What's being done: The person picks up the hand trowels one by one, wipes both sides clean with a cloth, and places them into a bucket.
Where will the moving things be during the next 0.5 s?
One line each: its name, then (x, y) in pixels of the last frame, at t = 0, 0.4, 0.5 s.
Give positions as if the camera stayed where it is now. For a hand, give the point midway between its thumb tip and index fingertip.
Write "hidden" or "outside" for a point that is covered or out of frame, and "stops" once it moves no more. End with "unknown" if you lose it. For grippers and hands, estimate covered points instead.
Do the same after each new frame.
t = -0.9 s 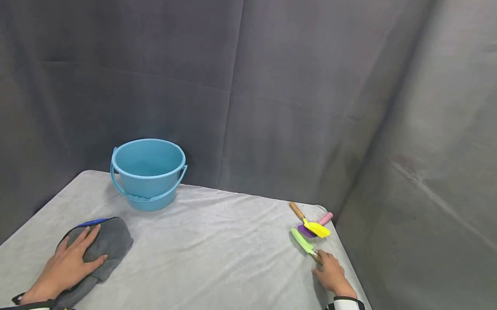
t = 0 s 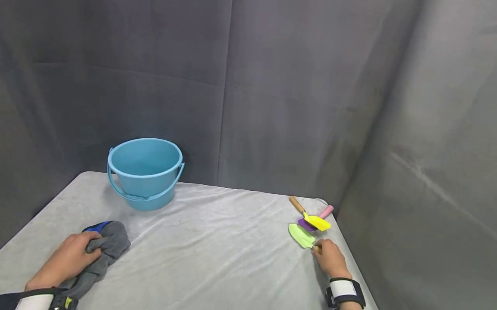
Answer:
grey and blue cloth: (102, 252) (104, 248) (109, 243)
light green trowel with wooden handle: (309, 242) (303, 241) (299, 237)
left hand: (110, 238) (112, 227) (116, 222)
right hand: (311, 245) (308, 241) (303, 237)

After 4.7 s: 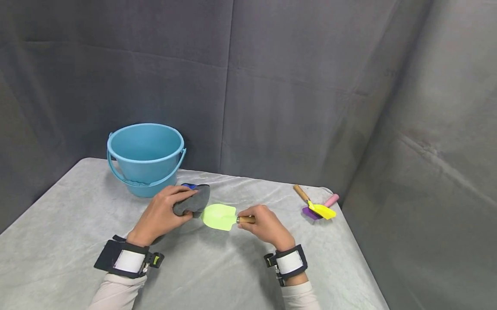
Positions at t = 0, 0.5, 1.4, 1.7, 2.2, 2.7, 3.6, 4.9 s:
grey and blue cloth: (193, 201) (208, 209) (219, 224) (216, 224) (212, 222) (207, 217) (193, 211) (217, 217)
left hand: (199, 200) (214, 206) (227, 221) (222, 223) (219, 221) (215, 217) (200, 209) (224, 217)

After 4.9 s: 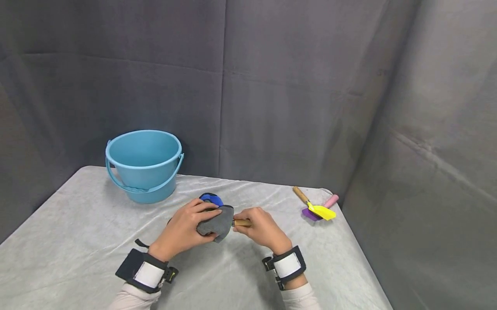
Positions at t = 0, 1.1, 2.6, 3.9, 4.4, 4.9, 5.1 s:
grey and blue cloth: (216, 220) (219, 226) (197, 214) (213, 222) (208, 222) (199, 220) (195, 217)
left hand: (223, 220) (225, 227) (204, 213) (219, 223) (214, 222) (206, 219) (202, 217)

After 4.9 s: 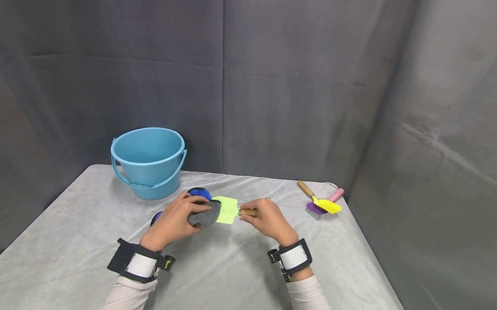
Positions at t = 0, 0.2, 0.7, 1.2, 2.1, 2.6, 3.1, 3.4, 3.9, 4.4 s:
grey and blue cloth: (203, 214) (199, 212) (193, 206) (213, 211) (214, 217) (204, 213) (191, 198) (198, 208) (211, 213) (218, 215)
light green trowel with wooden handle: (233, 212) (234, 210) (232, 211) (233, 213) (233, 214) (233, 211) (238, 200) (240, 190) (224, 193) (219, 194)
left hand: (210, 214) (206, 212) (199, 203) (218, 210) (220, 218) (211, 213) (200, 198) (202, 190) (207, 190) (213, 192)
right hand: (241, 210) (242, 209) (241, 210) (237, 212) (237, 215) (242, 214) (247, 203) (247, 195) (233, 199) (229, 201)

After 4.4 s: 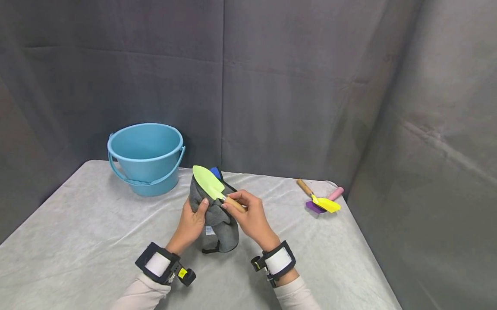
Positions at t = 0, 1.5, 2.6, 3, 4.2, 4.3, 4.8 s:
grey and blue cloth: (217, 214) (199, 205) (210, 209) (216, 216) (209, 213) (209, 212) (202, 208)
light green trowel with wooden handle: (217, 192) (224, 204) (228, 194) (226, 196) (225, 202) stops
left hand: (211, 190) (191, 183) (203, 186) (210, 188) (203, 188) (202, 189) (194, 185)
right hand: (227, 199) (234, 207) (235, 198) (233, 200) (233, 204) (233, 205) (235, 208)

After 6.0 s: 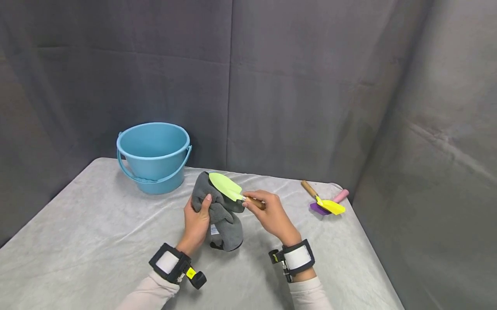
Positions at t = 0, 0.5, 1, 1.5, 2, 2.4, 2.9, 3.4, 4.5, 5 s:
grey and blue cloth: (219, 213) (223, 216) (221, 216) (217, 213) (210, 207) (202, 202) (198, 198) (215, 208) (225, 219) (223, 217)
light green trowel with wooden handle: (236, 194) (232, 197) (231, 198) (230, 198) (228, 201) (228, 202) (234, 196) (235, 190) (231, 196) (230, 197)
left hand: (211, 188) (217, 190) (215, 189) (211, 188) (203, 183) (193, 178) (189, 176) (209, 186) (221, 193) (217, 191)
right hand: (243, 198) (239, 199) (238, 200) (237, 201) (236, 203) (235, 204) (240, 198) (242, 194) (238, 198) (237, 199)

